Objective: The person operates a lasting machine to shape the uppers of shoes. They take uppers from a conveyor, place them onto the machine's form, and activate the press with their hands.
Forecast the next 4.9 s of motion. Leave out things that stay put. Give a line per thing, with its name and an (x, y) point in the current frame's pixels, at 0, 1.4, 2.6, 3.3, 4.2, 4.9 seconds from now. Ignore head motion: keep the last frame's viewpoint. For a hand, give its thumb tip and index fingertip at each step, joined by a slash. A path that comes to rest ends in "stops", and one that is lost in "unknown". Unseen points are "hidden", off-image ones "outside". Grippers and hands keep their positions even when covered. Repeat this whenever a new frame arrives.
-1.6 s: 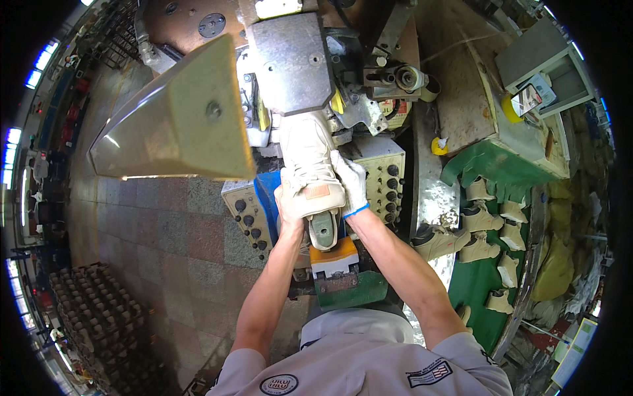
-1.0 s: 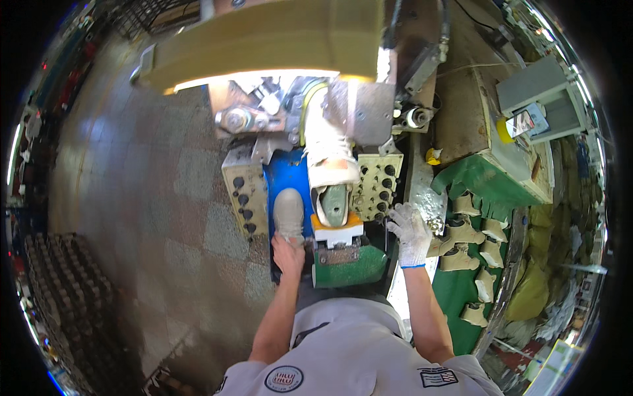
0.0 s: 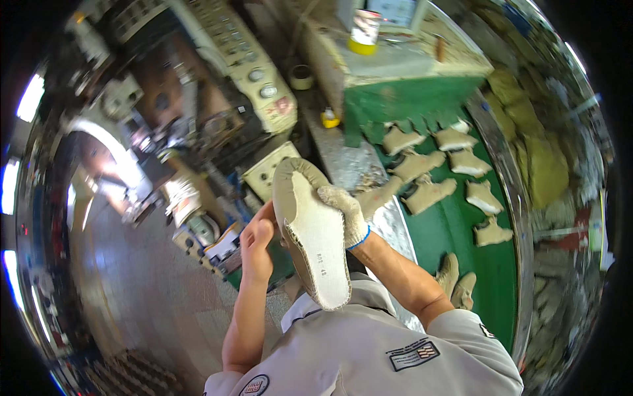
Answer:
beige lace-up shoe on a last: (311, 233) (441, 231) stops
beige lace-up shoe on a last: (493, 234) (488, 235) (216, 209) (188, 195) (186, 195) (187, 206)
left hand: (272, 221)/(279, 205) (351, 243)/(349, 241) (200, 208)/(202, 204) (201, 209)/(209, 201) (193, 208)/(209, 206) (243, 258)/(233, 263)
right hand: (324, 191)/(298, 186) (481, 231)/(477, 234) (240, 192)/(237, 187) (211, 177)/(211, 178) (214, 180)/(212, 188) (310, 180)/(296, 180)

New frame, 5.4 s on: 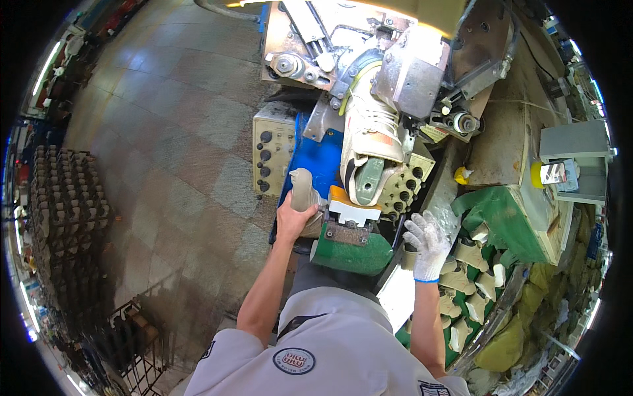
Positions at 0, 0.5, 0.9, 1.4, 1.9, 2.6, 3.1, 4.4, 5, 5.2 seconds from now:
beige lace-up shoe on a last: (304, 198) (427, 252) (415, 299) (425, 285) stops
beige lace-up shoe on a last: (435, 321) (435, 321) (435, 321) (439, 331) (426, 338) stops
beige lace-up shoe on a last: (371, 139) (371, 139) (371, 139) (371, 139) (371, 139) (371, 139) hidden hidden (322, 187) (304, 204)
beige lace-up shoe on a last: (445, 302) (445, 302) (445, 302) (445, 302) (436, 306) (452, 263) (391, 151) (371, 124) (368, 134) (368, 134)
left hand: (315, 206)/(300, 191) (411, 288)/(437, 246) (433, 291)/(438, 277) (407, 282)/(408, 273) (404, 288)/(405, 280) (446, 213)/(441, 217) (342, 114)/(338, 100) (331, 118)/(346, 128) (321, 212)/(308, 193) (304, 220)/(298, 201)
right hand: (428, 225)/(425, 213) (418, 282)/(411, 248) (431, 295)/(423, 292) (436, 320)/(437, 330) (440, 304)/(433, 309) (452, 243)/(439, 236) (407, 139)/(397, 129) (393, 125)/(376, 128) (435, 218)/(428, 206) (437, 220)/(427, 207)

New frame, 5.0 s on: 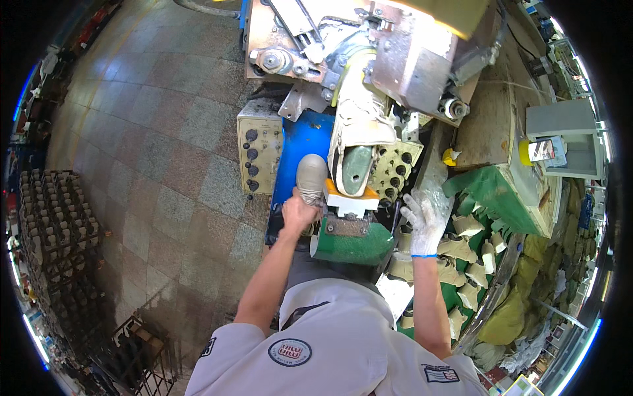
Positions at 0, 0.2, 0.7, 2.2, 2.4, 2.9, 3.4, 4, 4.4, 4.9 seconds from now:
beige lace-up shoe on a last: (312, 181) (295, 199) (380, 244) (392, 354) stops
beige lace-up shoe on a last: (360, 124) (360, 124) (360, 124) (360, 124) (360, 124) (360, 124) hidden hidden hidden (295, 188)
beige lace-up shoe on a last: (457, 323) (457, 323) (457, 323) (456, 316) (466, 276) (396, 164) (364, 117) (359, 116) (355, 132) (355, 132)
left hand: (313, 206)/(298, 189) (299, 217)/(290, 198) (377, 237)/(374, 221) (454, 271)/(446, 266) (474, 244)/(467, 241) (347, 130)/(344, 115) (332, 114)/(341, 118) (335, 127)/(337, 121) (300, 151)/(302, 153) (306, 186)/(293, 182)
right hand: (429, 203)/(421, 192) (433, 205)/(421, 193) (461, 228)/(444, 208) (449, 316)/(450, 305) (452, 272)/(447, 261) (412, 154)/(395, 143) (384, 107)/(371, 103) (380, 108)/(364, 110) (407, 137)/(390, 131) (436, 227)/(428, 220)

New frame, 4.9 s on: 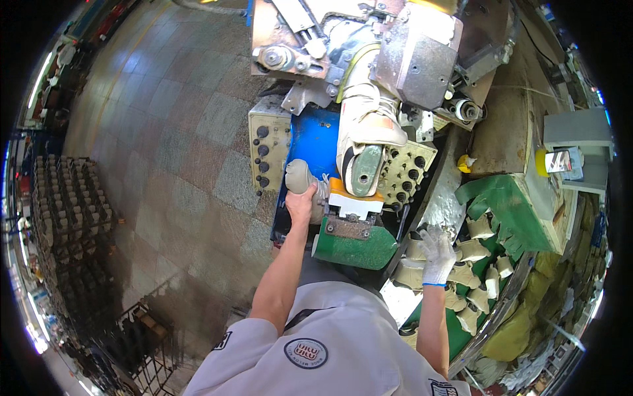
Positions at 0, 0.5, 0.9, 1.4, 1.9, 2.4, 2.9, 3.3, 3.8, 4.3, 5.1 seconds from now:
beige lace-up shoe on a last: (305, 186) (263, 215) (437, 246) (452, 212) (449, 222) stops
beige lace-up shoe on a last: (450, 296) (450, 296) (450, 296) (450, 296) (448, 298) (447, 305) (456, 262) (389, 152) (365, 112) (365, 115) (362, 122)
left hand: (315, 185)/(303, 181) (274, 226)/(252, 192) (446, 271)/(444, 220) (454, 225)/(455, 212) (448, 219)/(446, 203) (410, 265)/(409, 255) (447, 209)/(442, 202) (348, 107)/(346, 100) (328, 104)/(343, 106) (345, 118)/(358, 117) (306, 178)/(291, 171)
right hand: (445, 235)/(437, 227) (401, 259)/(399, 218) (458, 249)/(450, 234) (444, 303)/(437, 311) (441, 308)/(438, 303) (451, 311)/(449, 303) (455, 251)/(442, 238) (406, 140)/(394, 127) (384, 107)/(374, 101) (384, 108)/(376, 106) (431, 174)/(419, 160)

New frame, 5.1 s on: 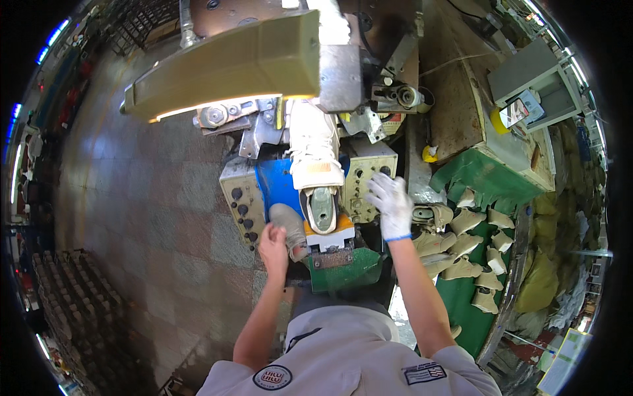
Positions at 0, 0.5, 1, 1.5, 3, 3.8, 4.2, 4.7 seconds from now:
beige lace-up shoe on a last: (289, 228) (291, 238) (383, 282) (449, 313) (451, 346) (453, 344) (453, 344) hidden
left hand: (288, 225)/(274, 221) (304, 252)/(293, 249) (330, 281)/(342, 263) (335, 176)/(301, 148) (358, 252)/(355, 242) (354, 252)/(344, 247) (354, 253)/(346, 251) (367, 260)/(359, 254)
right hand: (396, 185)/(382, 176) (411, 223)/(400, 214) (418, 241)/(387, 228) (463, 288)/(459, 291) (459, 326)/(459, 334) (462, 276)/(455, 281) (462, 235)/(453, 241) (524, 135)/(521, 135)

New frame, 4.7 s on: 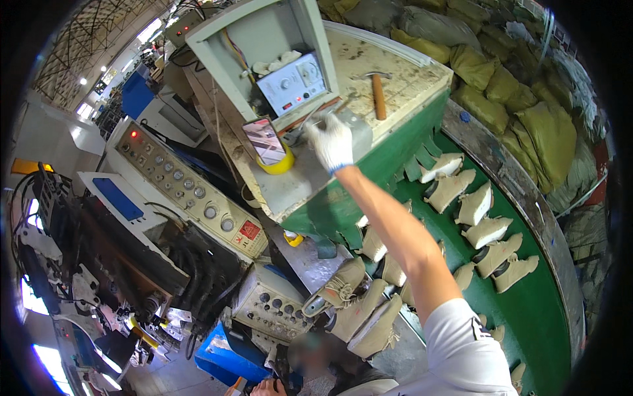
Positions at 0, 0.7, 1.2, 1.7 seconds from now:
right hand: (315, 123)/(323, 120) (295, 81)/(307, 78) (296, 81)/(307, 77) (304, 84)/(317, 76)

